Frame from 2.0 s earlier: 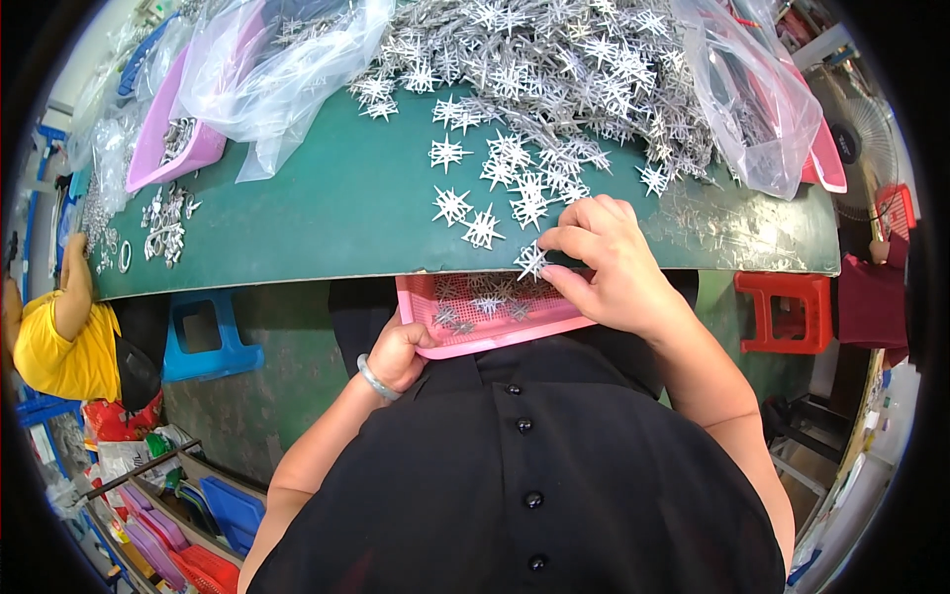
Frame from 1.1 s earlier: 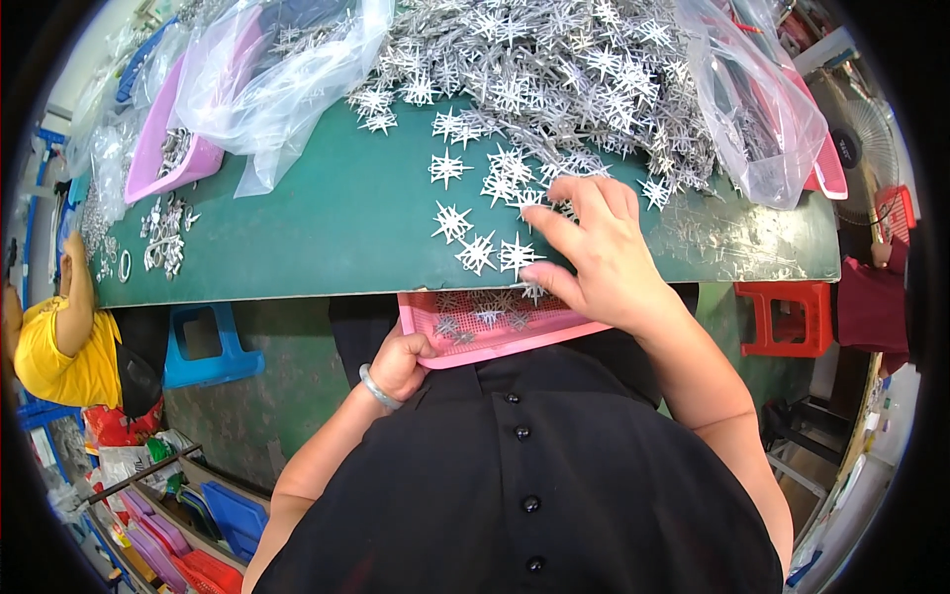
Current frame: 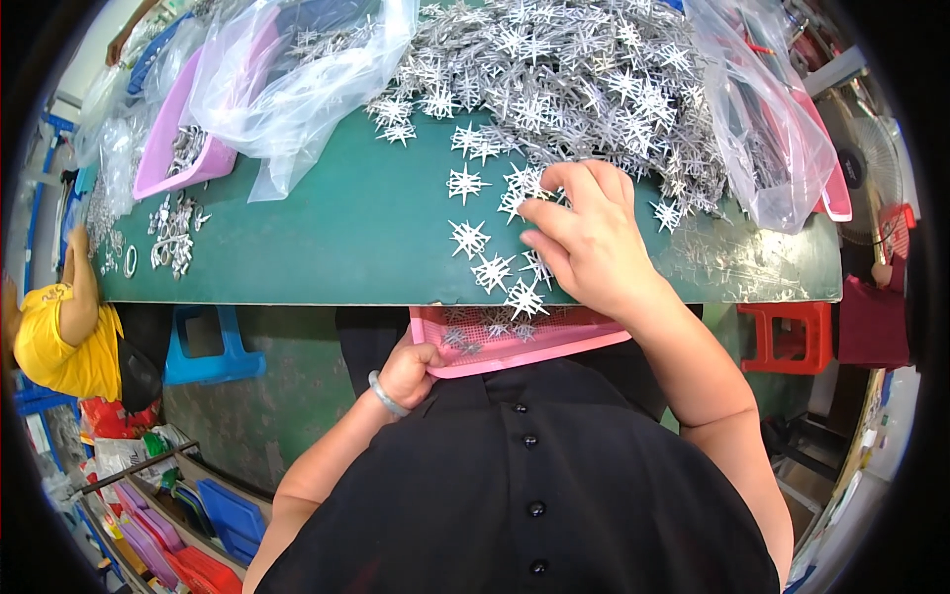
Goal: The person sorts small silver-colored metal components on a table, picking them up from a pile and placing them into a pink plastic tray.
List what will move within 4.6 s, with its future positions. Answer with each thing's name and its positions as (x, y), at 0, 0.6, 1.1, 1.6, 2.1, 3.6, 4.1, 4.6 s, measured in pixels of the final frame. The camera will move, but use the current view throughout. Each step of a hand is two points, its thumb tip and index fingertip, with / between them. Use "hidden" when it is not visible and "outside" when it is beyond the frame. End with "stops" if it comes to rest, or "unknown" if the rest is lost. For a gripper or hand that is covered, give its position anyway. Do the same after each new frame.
silver star-shaped metal piece: hidden (522, 220) (528, 235) (540, 235) (566, 235) (575, 248) stops
right hand: (533, 245)/(531, 216) (539, 234)/(531, 205) (546, 238)/(538, 213) (549, 243)/(559, 229) (571, 245)/(585, 233) (603, 278)/(613, 246) (603, 269)/(603, 240) (596, 267)/(599, 260)

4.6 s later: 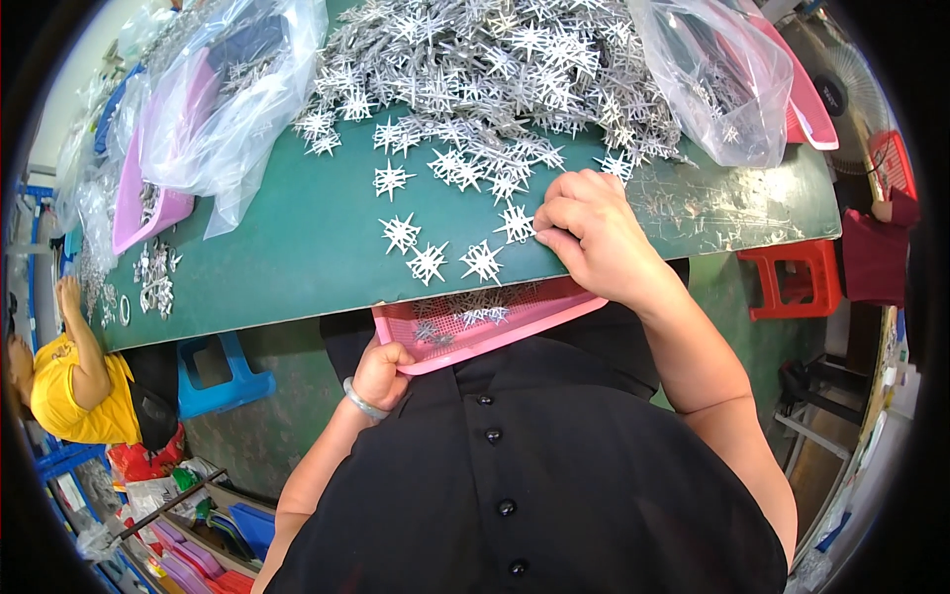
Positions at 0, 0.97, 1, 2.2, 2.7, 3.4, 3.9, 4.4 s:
silver star-shaped metal piece: (517, 223) (544, 235) (545, 235) hidden hidden hidden hidden hidden
silver star-shaped metal piece: (505, 184) (505, 184) (505, 184) (505, 184) (508, 204) (513, 234) (515, 237) (516, 228)
right hand: (545, 239)/(547, 231) (558, 242)/(555, 218) (560, 237)/(558, 215) (731, 45)/(710, 13) (511, 207)/(507, 184) (532, 245)/(536, 208) (529, 251)/(534, 226) (535, 239)/(532, 224)

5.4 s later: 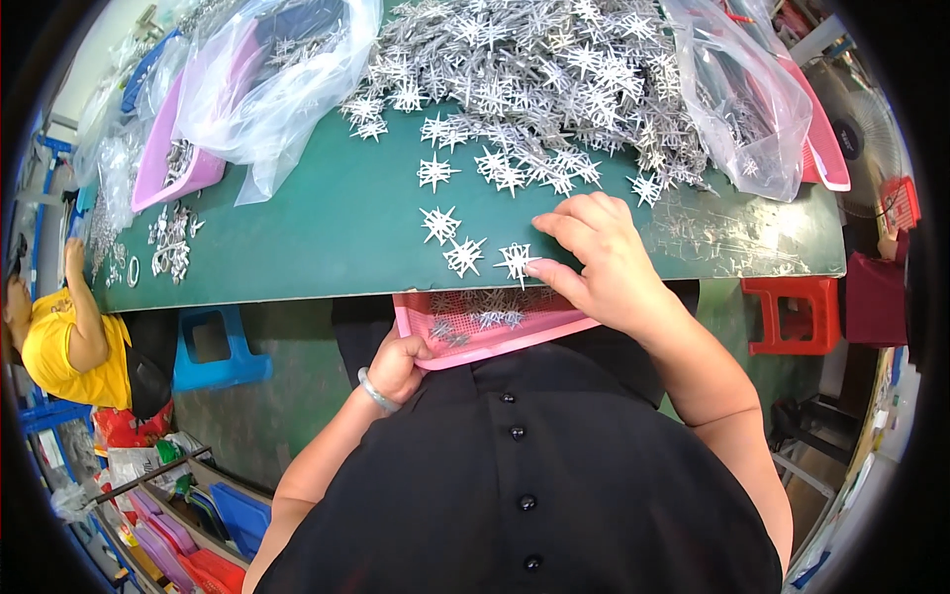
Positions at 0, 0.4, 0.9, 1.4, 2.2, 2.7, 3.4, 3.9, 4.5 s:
silver star-shaped metal piece: (463, 255) (463, 255) (463, 255) (464, 259) (483, 265) (482, 261) (473, 276) stops
silver star-shaped metal piece: (439, 224) (439, 224) (439, 224) (439, 224) (439, 224) (439, 224) (444, 246) stops
silver star-shaped metal piece: (433, 171) (433, 171) (433, 171) (433, 171) (433, 171) (433, 171) (433, 171) (437, 193) (442, 220)
right hand: (541, 264)/(548, 233) (528, 281)/(536, 258) (522, 285)/(523, 266) (494, 281)/(472, 244) (494, 283)/(491, 252) (495, 275)/(491, 244) (458, 239)/(451, 188) (456, 181)/(446, 139) (491, 241)/(464, 213)

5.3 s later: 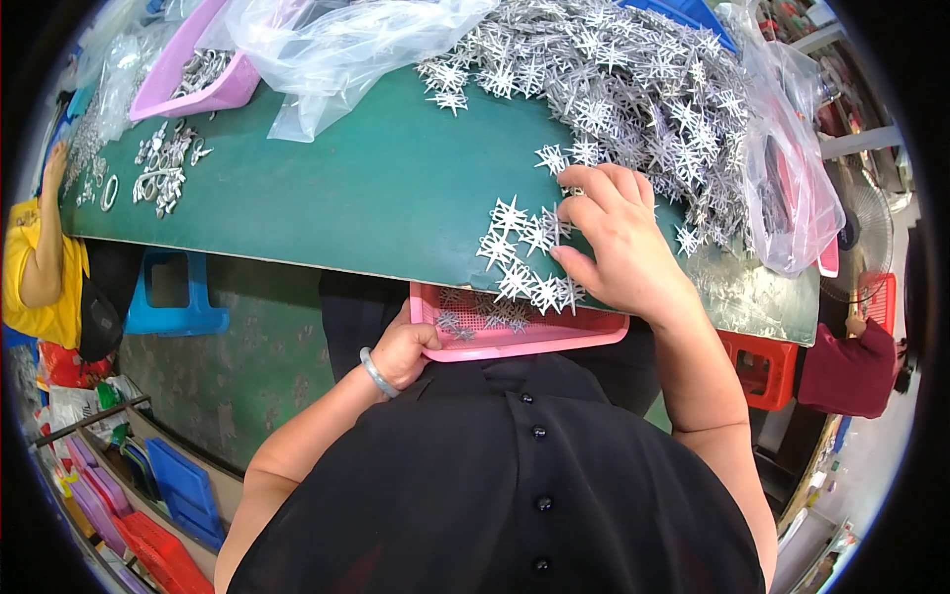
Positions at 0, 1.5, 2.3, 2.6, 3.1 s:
pink plastic mesh tray: (515, 322) (472, 331) (508, 331) stops
silver star-shaped metal piece: (496, 249) (478, 264) (478, 273) stops
right hand: (567, 248)/(575, 217) (514, 328)/(504, 281) (566, 255)/(575, 224) (561, 204)/(565, 174) (555, 196)/(560, 176)

